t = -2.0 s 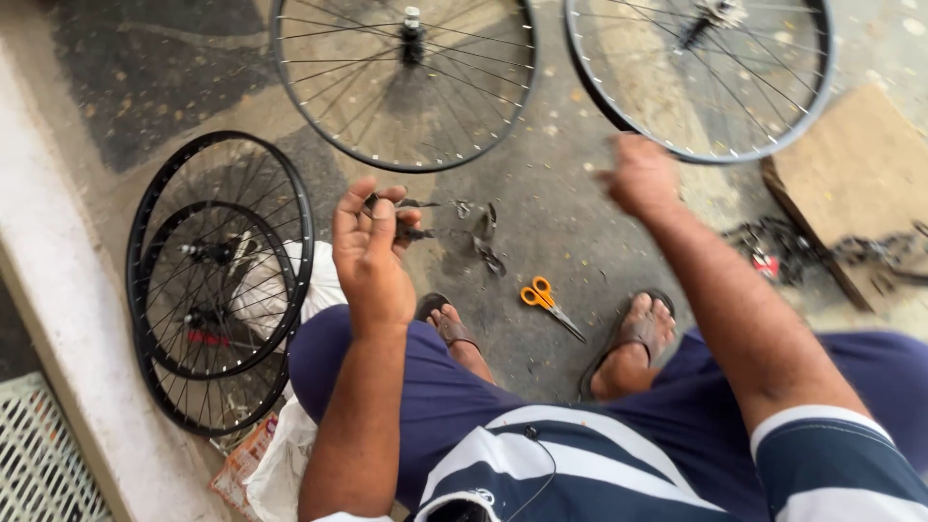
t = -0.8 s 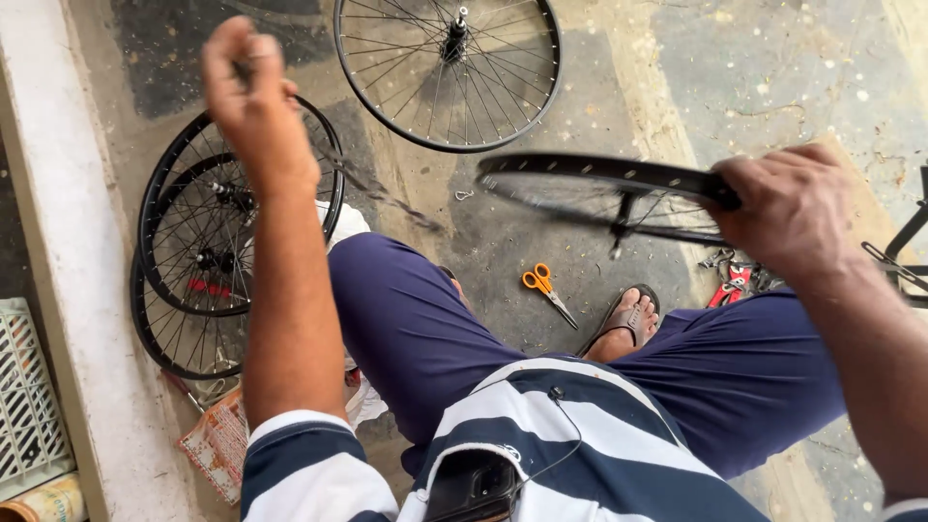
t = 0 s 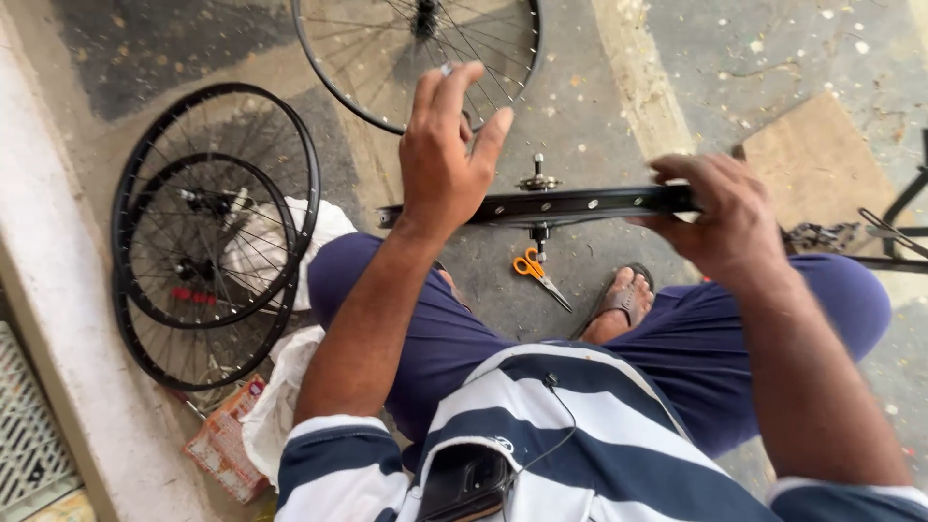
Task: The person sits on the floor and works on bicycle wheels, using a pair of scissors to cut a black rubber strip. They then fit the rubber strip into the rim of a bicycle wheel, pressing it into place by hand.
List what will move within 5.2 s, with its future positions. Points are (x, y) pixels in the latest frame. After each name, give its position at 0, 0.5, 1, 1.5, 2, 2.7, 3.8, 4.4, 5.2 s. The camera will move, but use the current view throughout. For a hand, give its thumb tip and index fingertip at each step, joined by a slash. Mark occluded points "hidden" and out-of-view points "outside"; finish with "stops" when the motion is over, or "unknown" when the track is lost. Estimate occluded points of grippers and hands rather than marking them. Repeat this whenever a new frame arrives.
black bicycle wheel with sprocket: (539, 207) (539, 208) (536, 218) (544, 216) (549, 215) (561, 230) stops
black rubber rim strip: hidden hidden (476, 173) hidden hidden (575, 153) (588, 164) (588, 173) (600, 161)
left hand: (500, 113)/(471, 74) (484, 116)/(459, 73) (479, 124)/(459, 85) (512, 123)/(497, 81) (546, 133)/(544, 92) (544, 129)/(570, 109) (525, 174)/(524, 174) (510, 183)/(498, 181) (536, 195)/(548, 189)
right hand: (645, 218)/(664, 181) (660, 225)/(673, 192) (674, 238)/(692, 219) (692, 238)/(718, 228) (681, 223)/(702, 216) (610, 136)/(589, 150) (676, 165)/(680, 165) (689, 143)/(698, 150) (659, 141)/(652, 118)

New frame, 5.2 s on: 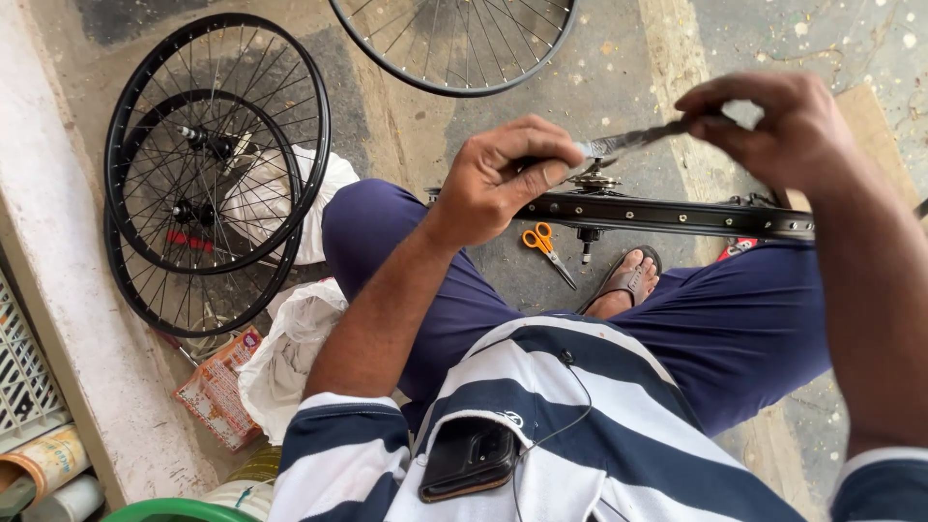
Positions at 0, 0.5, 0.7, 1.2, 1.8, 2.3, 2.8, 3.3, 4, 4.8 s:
black bicycle wheel with sprocket: (594, 212) (594, 212) (594, 212) (569, 205) (586, 207) (587, 203) (574, 202) (568, 201) (594, 197) (613, 191)
black rubber rim strip: (631, 141) (636, 137) (649, 193) (644, 207) (676, 203) (682, 194) (671, 200) (671, 213) (693, 212) (671, 162)
left hand: (562, 171)/(576, 165) (542, 178)/(554, 165) (530, 200)/(537, 188) (519, 197)/(520, 183) (516, 208)/(516, 193) (511, 199)/(512, 186) (519, 192)/(517, 179) (524, 205)/(532, 200) (541, 208)/(547, 193) (585, 163)/(540, 150)
right hand: (693, 126)/(689, 100) (719, 138)/(734, 118) (803, 208)/(803, 197) (806, 226)/(807, 198) (856, 196)/(881, 205) (881, 177)/(891, 184) (878, 217)/(882, 210) (877, 230)/(894, 220) (875, 243)/(891, 230) (789, 206)/(784, 207)

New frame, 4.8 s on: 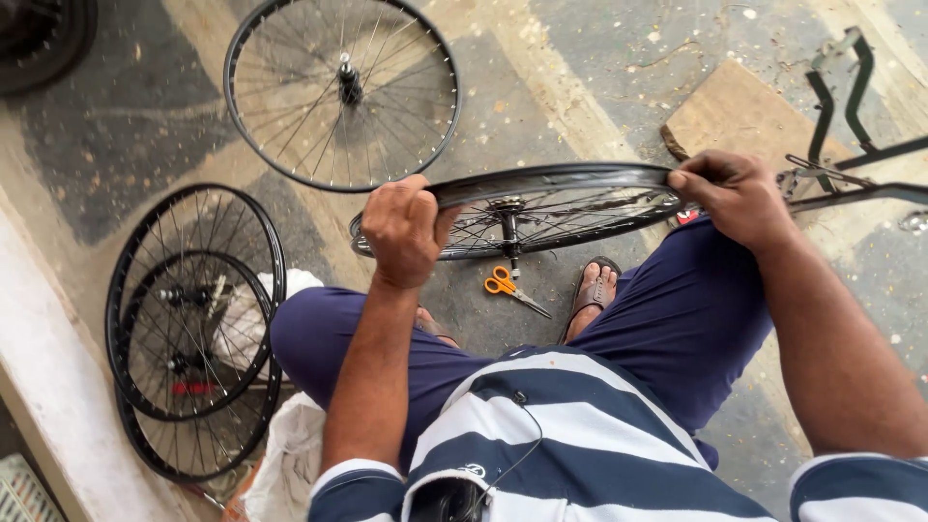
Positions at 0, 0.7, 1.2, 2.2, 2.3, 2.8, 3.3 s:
black bicycle wheel with sprocket: (510, 215) (460, 113) (463, 135) (526, 97) (541, 99) (581, 109) (557, 81)
black rubber rim strip: (554, 175) outside (696, 212) (701, 168) (668, 159) (623, 122) (588, 112)
left hand: (473, 201)/(433, 202) (204, 130)/(238, 145) (291, 166)/(318, 183) (489, 199)/(518, 210) (511, 208)/(532, 219) (551, 233)/(561, 240) (548, 217)/(562, 227)
right hand: (674, 179)/(673, 180) outside (803, 173)/(769, 206) (658, 298)/(676, 284) (632, 285)/(660, 264) (600, 172)/(641, 160) (573, 238)/(586, 226)

